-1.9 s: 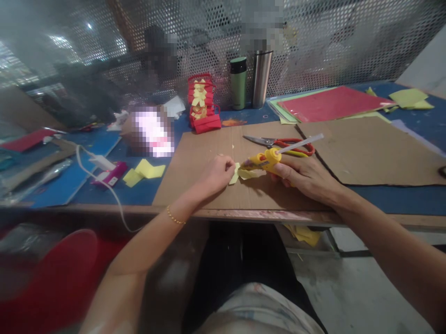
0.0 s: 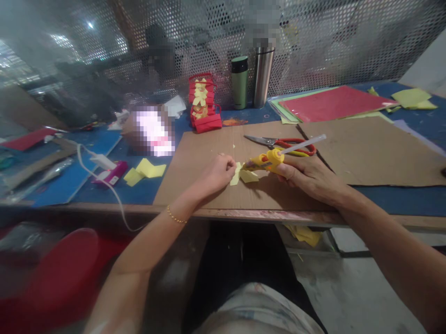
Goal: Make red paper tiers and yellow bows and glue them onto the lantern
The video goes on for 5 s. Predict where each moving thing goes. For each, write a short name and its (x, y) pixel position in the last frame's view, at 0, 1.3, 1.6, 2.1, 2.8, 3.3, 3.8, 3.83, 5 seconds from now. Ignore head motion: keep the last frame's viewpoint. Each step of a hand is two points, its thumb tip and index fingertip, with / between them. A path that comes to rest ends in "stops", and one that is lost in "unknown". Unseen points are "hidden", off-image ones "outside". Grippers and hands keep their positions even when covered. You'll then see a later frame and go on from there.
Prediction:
left hand: (231, 169)/(235, 174) (226, 168)/(237, 173) (226, 167)/(238, 173) (226, 165)/(234, 169) (240, 188)/(239, 188) (239, 186)/(239, 188) (238, 183)/(236, 184) (238, 183)/(236, 184) (232, 172)/(233, 180)
right hand: (274, 165)/(283, 181) (275, 165)/(283, 181) (273, 166)/(282, 182) (274, 165)/(282, 181) (278, 160)/(288, 179) (269, 155)/(282, 173) (272, 155)/(282, 173) (272, 155)/(282, 173) (269, 157)/(274, 173)

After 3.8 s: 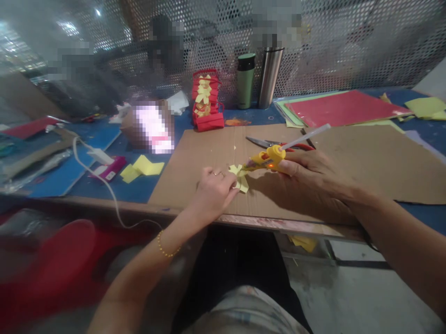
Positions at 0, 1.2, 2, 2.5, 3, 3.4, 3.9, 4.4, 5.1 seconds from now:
left hand: (237, 186)/(234, 187) (231, 175)/(232, 183) (233, 173)/(231, 179) (235, 173)/(232, 180) (236, 173)/(234, 179) (234, 173)/(234, 180) stops
right hand: (273, 161)/(283, 179) (270, 162)/(274, 179) (274, 163)/(276, 180) (277, 160)/(283, 179) (276, 161)/(279, 180) (273, 164)/(274, 181) (272, 166)/(268, 178) (273, 172)/(260, 174) (274, 163)/(276, 180)

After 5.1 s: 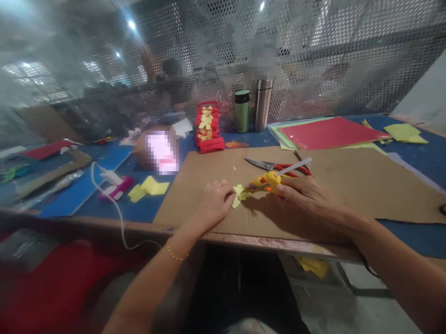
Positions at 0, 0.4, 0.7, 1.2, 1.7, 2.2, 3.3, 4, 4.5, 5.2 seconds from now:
yellow hot glue gun: (269, 182) (270, 181) (268, 184) (268, 183) (272, 180) (274, 179) (276, 170) (267, 187) stops
left hand: (233, 194)/(235, 199) (234, 195)/(235, 199) (234, 194)/(235, 200) (234, 194)/(235, 200) (230, 193)/(233, 197) (237, 205)/(232, 205) (229, 204)/(230, 204) stops
right hand: (271, 184)/(275, 200) (271, 186)/(280, 203) (269, 187)/(276, 204) (269, 187)/(273, 201) (272, 185)/(282, 201) (277, 185)/(287, 200) (275, 170)/(279, 189) (268, 192)/(279, 208) stops

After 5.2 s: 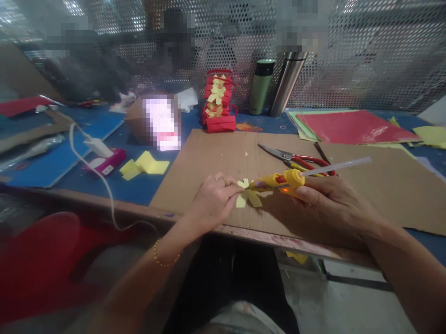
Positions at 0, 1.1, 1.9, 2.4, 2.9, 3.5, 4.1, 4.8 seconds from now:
left hand: (236, 193)/(245, 194) (233, 192)/(243, 193) (236, 176)/(235, 186) (242, 180)/(244, 185) (243, 182)/(247, 188) (240, 184)/(248, 188) (238, 183)/(243, 189) (238, 183)/(243, 190)
right hand: (288, 187)/(300, 205) (292, 189)/(303, 207) (291, 189)/(294, 204) (289, 187)/(298, 204) (290, 188)/(297, 205) (291, 189)/(295, 205) (286, 183)/(278, 200) (285, 184)/(286, 201)

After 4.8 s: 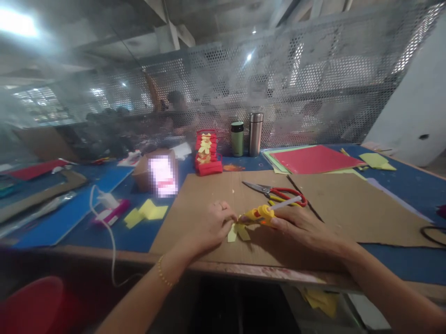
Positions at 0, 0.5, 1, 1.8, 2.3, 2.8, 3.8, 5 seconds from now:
yellow hot glue gun: (262, 215) (264, 215) (266, 215) (268, 214) (269, 217) (271, 216) (267, 217) (266, 217)

